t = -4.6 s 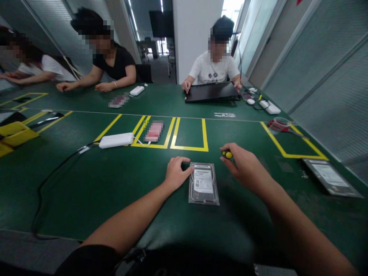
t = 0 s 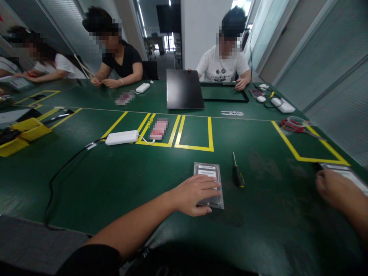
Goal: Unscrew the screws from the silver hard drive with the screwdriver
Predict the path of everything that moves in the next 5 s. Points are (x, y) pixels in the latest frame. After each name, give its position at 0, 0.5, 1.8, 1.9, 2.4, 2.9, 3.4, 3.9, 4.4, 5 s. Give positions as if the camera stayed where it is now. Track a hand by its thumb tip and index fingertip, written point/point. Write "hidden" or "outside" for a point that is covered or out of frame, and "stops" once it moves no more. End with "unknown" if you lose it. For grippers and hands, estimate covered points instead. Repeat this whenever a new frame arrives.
small metal screw: hidden hidden (260, 169) (243, 174) (211, 185) (214, 185) (210, 183) (204, 178) (205, 170) (209, 170)
left hand: (211, 212)/(222, 195) (211, 212)/(222, 194) (209, 211)/(221, 194) (210, 212)/(220, 195) (211, 189)/(210, 188) (211, 191)/(217, 187) (207, 184)/(210, 183) (200, 179)/(204, 180) (204, 171)/(204, 169) (207, 172)/(209, 170)
right hand: (315, 175)/(317, 183) (315, 178)/(317, 185) (263, 171)/(262, 170) (246, 175)/(245, 176) (215, 184)/(214, 188) (216, 185)/(216, 191) (216, 188)/(209, 185) (212, 193)/(208, 185) stops

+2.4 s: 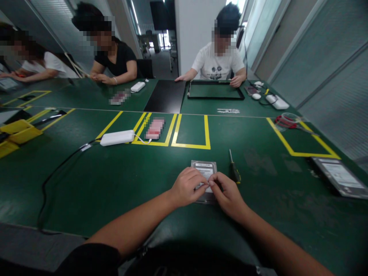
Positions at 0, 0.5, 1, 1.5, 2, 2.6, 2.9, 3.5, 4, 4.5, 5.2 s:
small metal screw: (208, 182) (211, 183) (207, 180) (200, 176) (201, 168) (205, 168) (207, 162) (217, 163) stops
left hand: (208, 187)/(207, 185) (208, 188)/(213, 185) (204, 181)/(206, 181) (196, 177)/(201, 177) (200, 169)/(200, 167) (204, 169)/(206, 167) (206, 163)/(206, 161) (217, 160)/(216, 162) (218, 161)/(217, 163) stops
right hand: (212, 181)/(211, 185) (212, 182)/(213, 188) (213, 185)/(206, 183) (209, 190)/(205, 182) stops

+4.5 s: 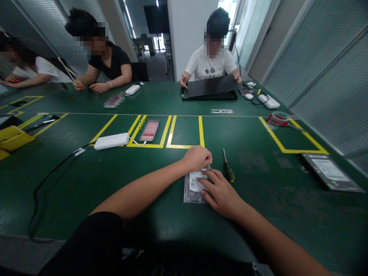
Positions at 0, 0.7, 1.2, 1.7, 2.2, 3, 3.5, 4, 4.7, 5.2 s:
black and yellow screwdriver: (228, 169) (228, 169) (228, 169) (226, 168) (237, 149) (223, 148) (222, 147) (222, 147) (220, 147) (218, 146)
left hand: (210, 160)/(210, 163) (209, 163)/(210, 161) (203, 178)/(207, 169) (210, 197)/(210, 182) stops
right hand: (203, 190)/(197, 181) (203, 191)/(197, 180) (215, 178)/(215, 175) (229, 174)/(237, 177) (240, 149)/(242, 146) (229, 141)/(230, 140) (225, 141)/(227, 141) (225, 140)/(227, 141) (221, 143)/(222, 137) (222, 144)/(218, 134)

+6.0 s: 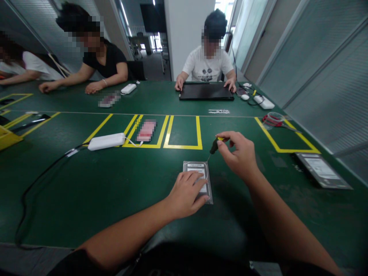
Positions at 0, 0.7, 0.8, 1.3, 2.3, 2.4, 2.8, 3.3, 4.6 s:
left hand: (207, 198)/(209, 183) (207, 198)/(209, 182) (207, 198)/(209, 182) (207, 198)/(209, 182) (207, 198)/(209, 182) (207, 198)/(209, 183) (207, 199)/(209, 182) (208, 198)/(209, 182) (206, 169)/(207, 154)

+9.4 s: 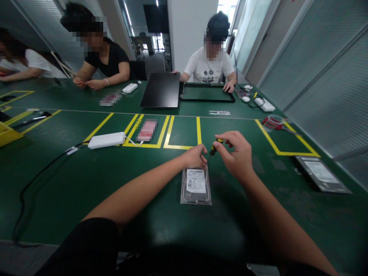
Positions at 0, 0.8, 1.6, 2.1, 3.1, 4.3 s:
black and yellow screwdriver: (214, 148) (213, 147) (214, 149) (217, 148) (229, 167) (227, 173)
left hand: (206, 169)/(206, 154) (206, 168)/(206, 155) (205, 169)/(206, 154) (206, 182)/(206, 175) (202, 207)/(201, 202) (197, 211)/(208, 197)
right hand: (217, 143)/(215, 138) (219, 143)/(214, 138) (217, 144)/(214, 138) (216, 146)/(215, 137) (226, 168)/(223, 161) (223, 178)/(221, 165)

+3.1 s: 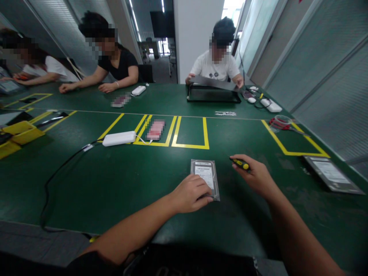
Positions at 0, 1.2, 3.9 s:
black and yellow screwdriver: (239, 163) (235, 170) (232, 168)
left hand: (212, 200)/(210, 196) (207, 204)/(218, 192) (210, 203)/(217, 189)
right hand: (235, 165)/(231, 158) (231, 175)/(229, 163) (310, 173)/(306, 172)

